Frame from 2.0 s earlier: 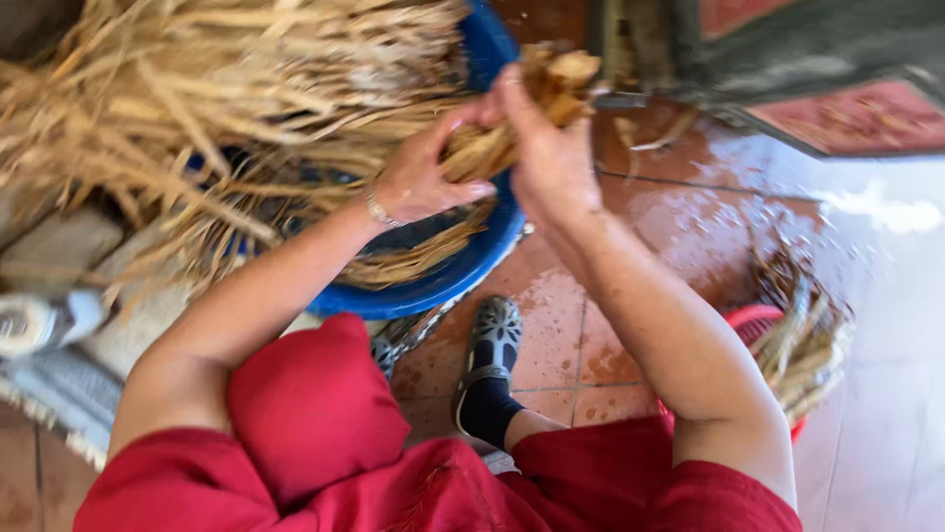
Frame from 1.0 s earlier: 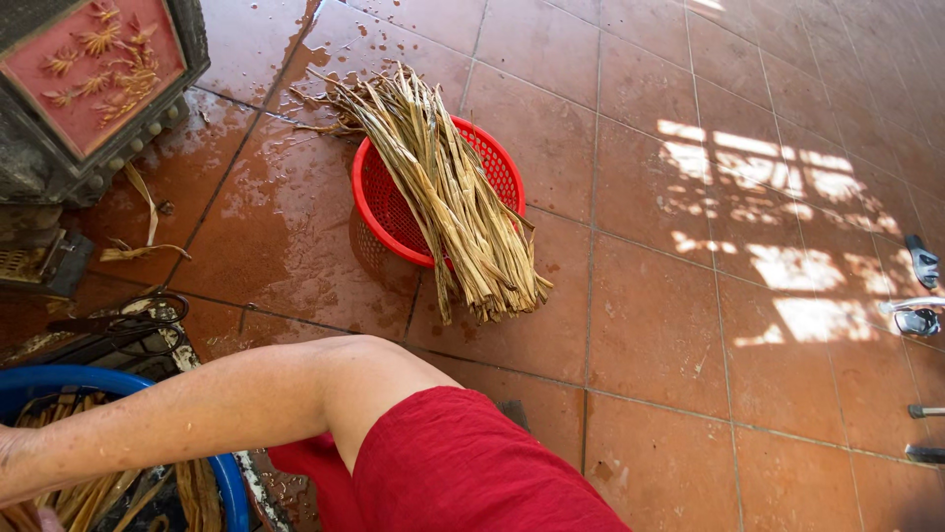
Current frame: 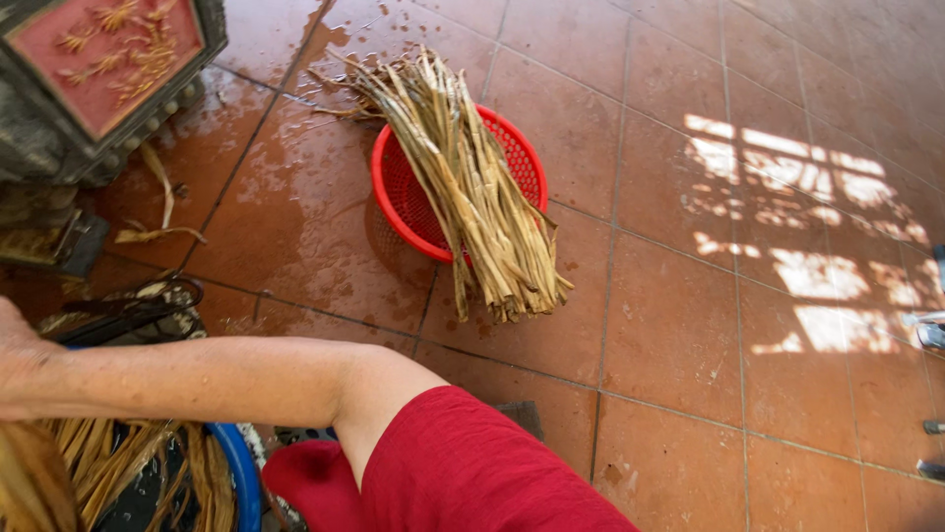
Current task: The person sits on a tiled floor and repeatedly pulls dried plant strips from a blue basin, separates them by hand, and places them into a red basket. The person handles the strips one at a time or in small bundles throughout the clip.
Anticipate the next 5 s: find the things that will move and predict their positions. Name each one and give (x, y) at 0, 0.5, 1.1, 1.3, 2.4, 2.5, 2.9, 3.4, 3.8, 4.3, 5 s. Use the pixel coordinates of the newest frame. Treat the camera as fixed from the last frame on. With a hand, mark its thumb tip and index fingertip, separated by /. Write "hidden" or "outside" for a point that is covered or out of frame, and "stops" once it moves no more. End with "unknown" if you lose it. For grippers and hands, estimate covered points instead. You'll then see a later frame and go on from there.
thick bundle of dried plant strips: (33, 473) (68, 486) (216, 389) (302, 267) (467, 161) (458, 155) (430, 147) stops
left hand: (214, 486)/(179, 478) (183, 512)/(145, 506) (155, 504)/(144, 504) (159, 332)/(169, 310) (109, 426)/(103, 415) (88, 438)/(86, 431) (157, 478)/(154, 466) (199, 454)/(200, 441) (146, 500)/(64, 508) (128, 516)/outside (156, 480)/(154, 497)
right hand: outside outside (211, 258)/(212, 250) (389, 148)/(401, 153) (504, 264)/(513, 264) (502, 254)/(515, 252) (332, 263)/(336, 263) (201, 384)/(199, 374) (238, 374)/(238, 361) (255, 363)/(260, 353) (252, 368)/(255, 364)

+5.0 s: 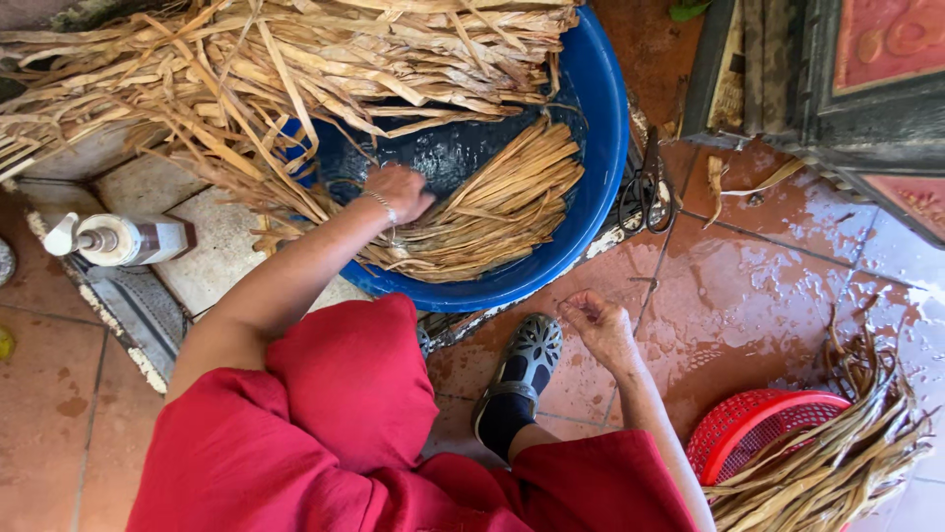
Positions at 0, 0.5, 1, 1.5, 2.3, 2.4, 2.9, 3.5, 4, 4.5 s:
thin bunch of dried plant strips: hidden (504, 134) (526, 241) (570, 220) (633, 245) (644, 249) (636, 264) (638, 298) (480, 343) (528, 326)
left hand: (435, 205)/(412, 197) (467, 183)/(472, 181) (479, 251)/(499, 252) (572, 219)/(567, 209) (681, 241)/(646, 265) (672, 245)/(641, 269) (625, 272)/(599, 289) (550, 288)/(523, 299) (379, 251)/(368, 242) (571, 269)/(563, 256)
right hand: (566, 309)/(567, 307) (562, 297)/(564, 294) (601, 223)/(588, 206) (597, 227)/(587, 205) (701, 230)/(677, 219) (712, 232)/(695, 225) (743, 252)/(745, 242) (843, 345)/(845, 330) (591, 277)/(593, 277) (607, 261)/(601, 259)

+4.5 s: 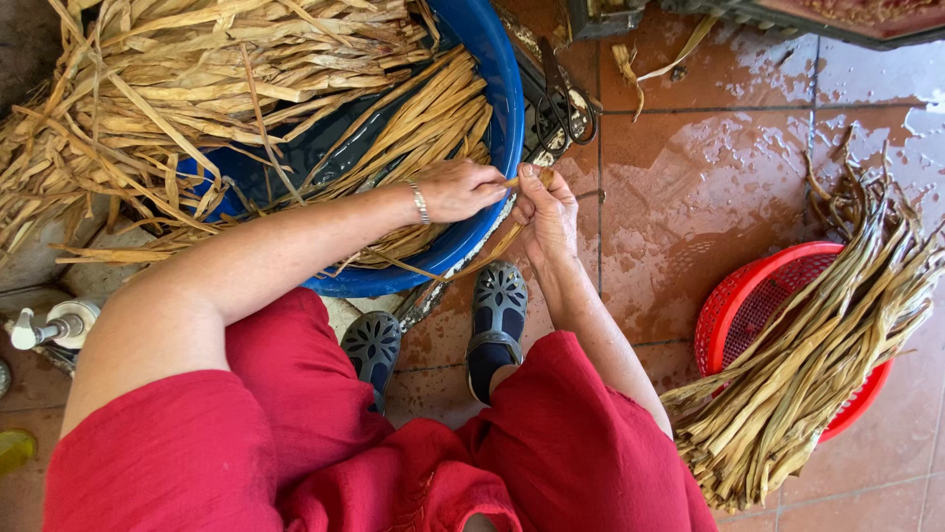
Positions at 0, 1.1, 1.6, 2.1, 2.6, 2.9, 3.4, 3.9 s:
thin bunch of dried plant strips: (480, 259) (534, 200) (558, 202) (566, 222) (523, 207) (534, 194) (524, 196) (562, 165)
left hand: (502, 191)/(498, 183) (460, 206)/(445, 214) (372, 215)/(371, 218) (396, 125)/(381, 97) (457, 153)/(462, 154) (499, 182)/(506, 169) (546, 149)/(538, 171) (550, 162)/(538, 193)
right hand: (530, 170)/(528, 172) (722, 151)/(715, 147) (776, 156)/(762, 153) (640, 147)/(628, 138) (577, 118)/(562, 114) (590, 122)/(580, 112) (565, 129)/(541, 125) (619, 120)/(603, 121)

